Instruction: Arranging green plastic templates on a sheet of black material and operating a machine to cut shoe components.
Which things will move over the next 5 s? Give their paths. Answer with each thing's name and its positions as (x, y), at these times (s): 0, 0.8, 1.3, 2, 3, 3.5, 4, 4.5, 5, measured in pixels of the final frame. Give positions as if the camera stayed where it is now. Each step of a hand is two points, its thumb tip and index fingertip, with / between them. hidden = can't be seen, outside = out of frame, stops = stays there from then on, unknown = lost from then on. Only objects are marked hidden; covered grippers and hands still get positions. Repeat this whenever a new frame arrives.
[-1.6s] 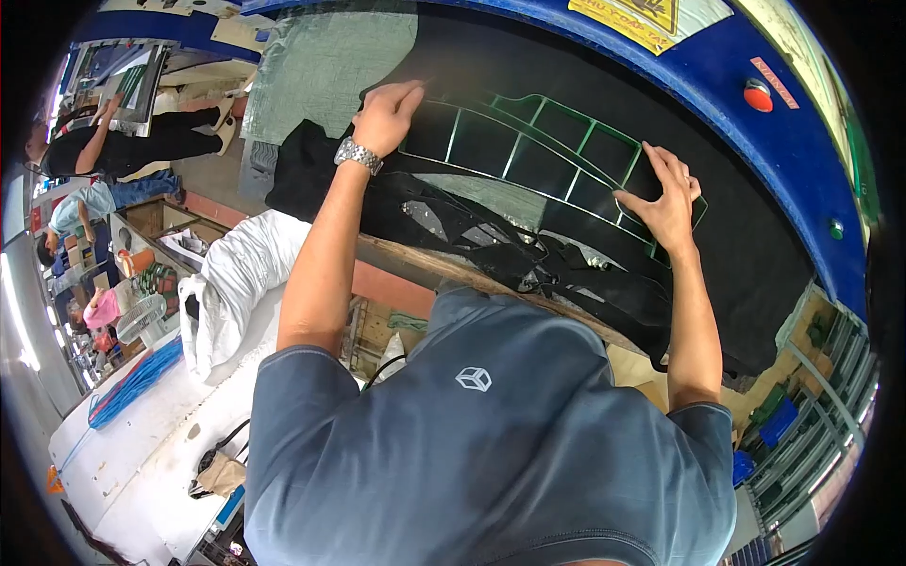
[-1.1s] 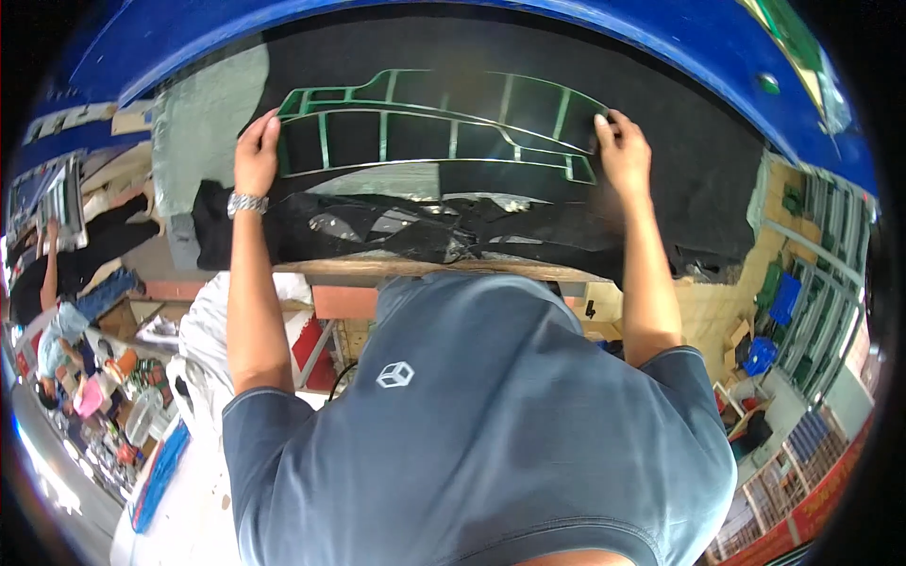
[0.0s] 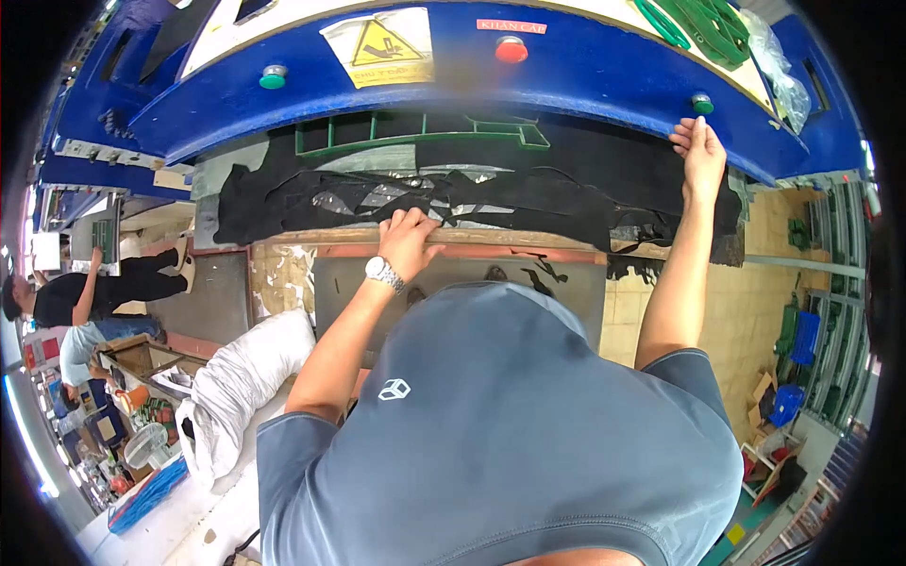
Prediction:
green cutting die template: (413, 129) hidden hidden (399, 202) (416, 272) (480, 287) (474, 293) (454, 277) (454, 277)
long black cut piece: hidden hidden hidden hidden (407, 215) (427, 216) (419, 178) (378, 209) (290, 290)
sliding cutting board with wooden edge: (474, 198) (477, 168) (496, 164) (423, 245) stops
left hand: (439, 248)/(437, 227) (444, 197)/(442, 180) (444, 204)/(443, 186) (301, 203)/(298, 197) (338, 208)/(328, 204) (383, 216)/(361, 212) (383, 162)/(365, 159) (314, 198)/(325, 176) (235, 350)/(238, 346)
right hand: (697, 117)/(680, 119) (561, 212)/(569, 197) (561, 215)/(568, 201) (464, 225)/(461, 191) (506, 281)/(508, 235) (550, 308)/(552, 265) (528, 317)/(532, 278) (412, 227)/(397, 169) (346, 200)/(356, 201)

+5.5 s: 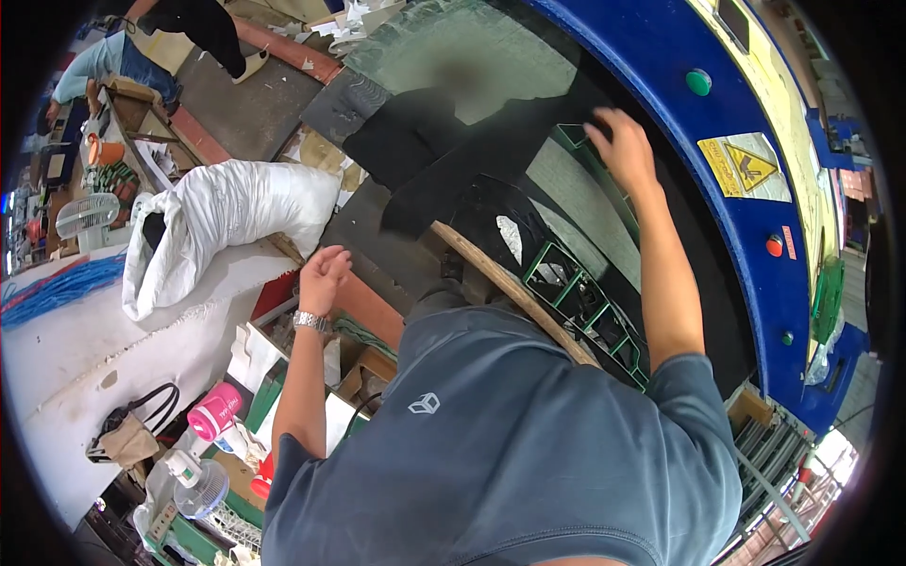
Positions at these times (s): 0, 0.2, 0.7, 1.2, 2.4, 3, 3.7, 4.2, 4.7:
green cutting die template: (603, 177) (625, 193) (659, 202) (671, 198) (645, 181) stops
long black cut piece: (467, 163) (467, 163) hidden hidden hidden hidden (463, 172) (359, 300) (339, 525)
long black cut piece: hidden hidden (628, 201) (626, 204) (483, 185) (442, 185) (463, 174) (351, 377) (361, 565)
left hand: (343, 256)/(342, 248) (359, 223)/(358, 214) (579, 167)/(567, 129) (553, 154)/(543, 144) (462, 287)/(451, 254) (355, 257)/(357, 248) (397, 253)/(383, 231) (402, 319)/(381, 289) (402, 499)/(388, 479)
right hand: (591, 131)/(599, 112) (620, 206)/(639, 170) (665, 229)/(687, 191) (677, 225)/(702, 189) (653, 57)/(670, 51) (545, 103)/(550, 99) (530, 91)/(538, 82) (280, 469)/(250, 479) outside

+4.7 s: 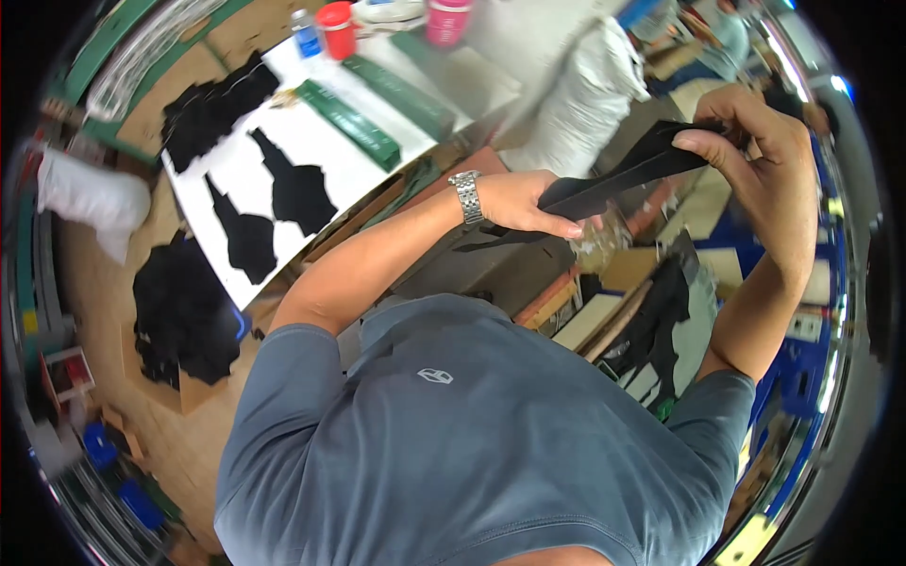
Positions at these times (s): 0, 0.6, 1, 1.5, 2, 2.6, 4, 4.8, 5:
large black material sheet: (658, 325) (658, 325) (658, 325) (658, 325) (658, 325) (658, 325) (658, 325) (658, 325) (446, 542)
long black cut piece: (630, 173) (387, 135) (322, 147) (264, 167) (238, 218) (251, 238) hidden hidden hidden
long black cut piece: (630, 173) (387, 135) (322, 147) (264, 167) (238, 218) (251, 238) hidden hidden hidden
left hand: (576, 236)/(588, 230) (383, 234)/(396, 210) (338, 258)/(345, 236) (310, 271)/(318, 258) (270, 283)/(272, 282) (287, 304)/(290, 303) (539, 387)/(535, 390) (435, 512)/(439, 514) (409, 512)/(417, 523)
right hand: (684, 136)/(702, 126) (332, 67)/(346, 31) (213, 87)/(216, 53) (162, 77)/(162, 61) (196, 137)/(198, 130) (205, 185)/(199, 181) (502, 520)/(502, 531) (349, 544)/(348, 554) outside/(353, 565)

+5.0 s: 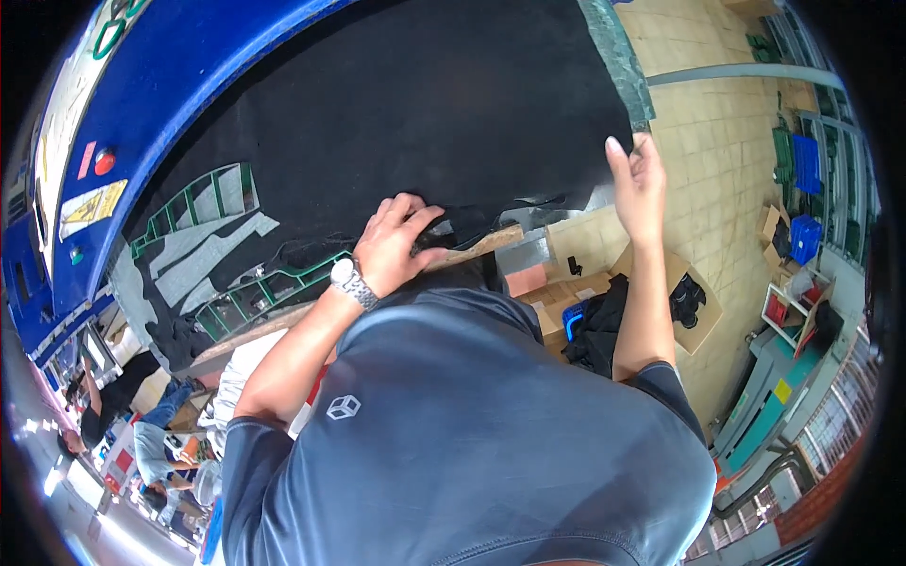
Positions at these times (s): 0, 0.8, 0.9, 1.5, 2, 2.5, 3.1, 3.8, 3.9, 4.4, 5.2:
green cutting die template: (195, 204) (195, 204) (195, 204) (195, 204) (195, 204) (195, 204) (195, 204) (195, 204) (195, 204) (187, 208) (364, 151)
large black material sheet: (403, 141) (367, 179) (370, 178) (375, 176) (385, 153) (381, 157) (353, 155) (369, 176) (338, 184) (330, 197) (330, 197)
left hand: (437, 249)/(436, 211) (431, 246)/(432, 214) (435, 259)/(439, 225) (447, 276)/(453, 239) (443, 228)/(439, 211) (456, 214)/(453, 192) (434, 217)/(423, 186) (342, 179)/(326, 147) (315, 196)/(305, 169) (252, 310)/(244, 292) (286, 242)/(263, 225)
right hand: (604, 143)/(606, 141) (653, 209)/(620, 172) (621, 221)/(613, 168) (622, 154)/(628, 139) outside outside outside (579, 94)/(595, 59) (582, 89)/(599, 54) (216, 216)/(190, 176) (495, 133)/(456, 78)

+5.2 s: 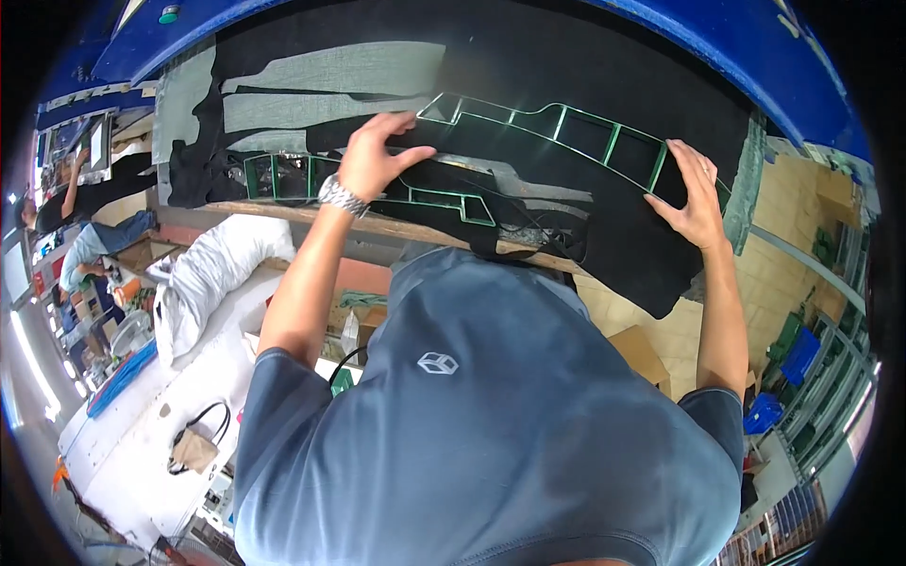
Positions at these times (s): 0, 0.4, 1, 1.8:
green cutting die template: (569, 132) (591, 149) (608, 155) (610, 159)
left hand: (425, 148)/(411, 116) (444, 149)/(439, 132) (426, 146)/(418, 135) (436, 157)/(433, 135)
right hand: (656, 195)/(669, 141) (657, 198)/(664, 150) (686, 220)/(708, 196) (694, 225)/(708, 202)

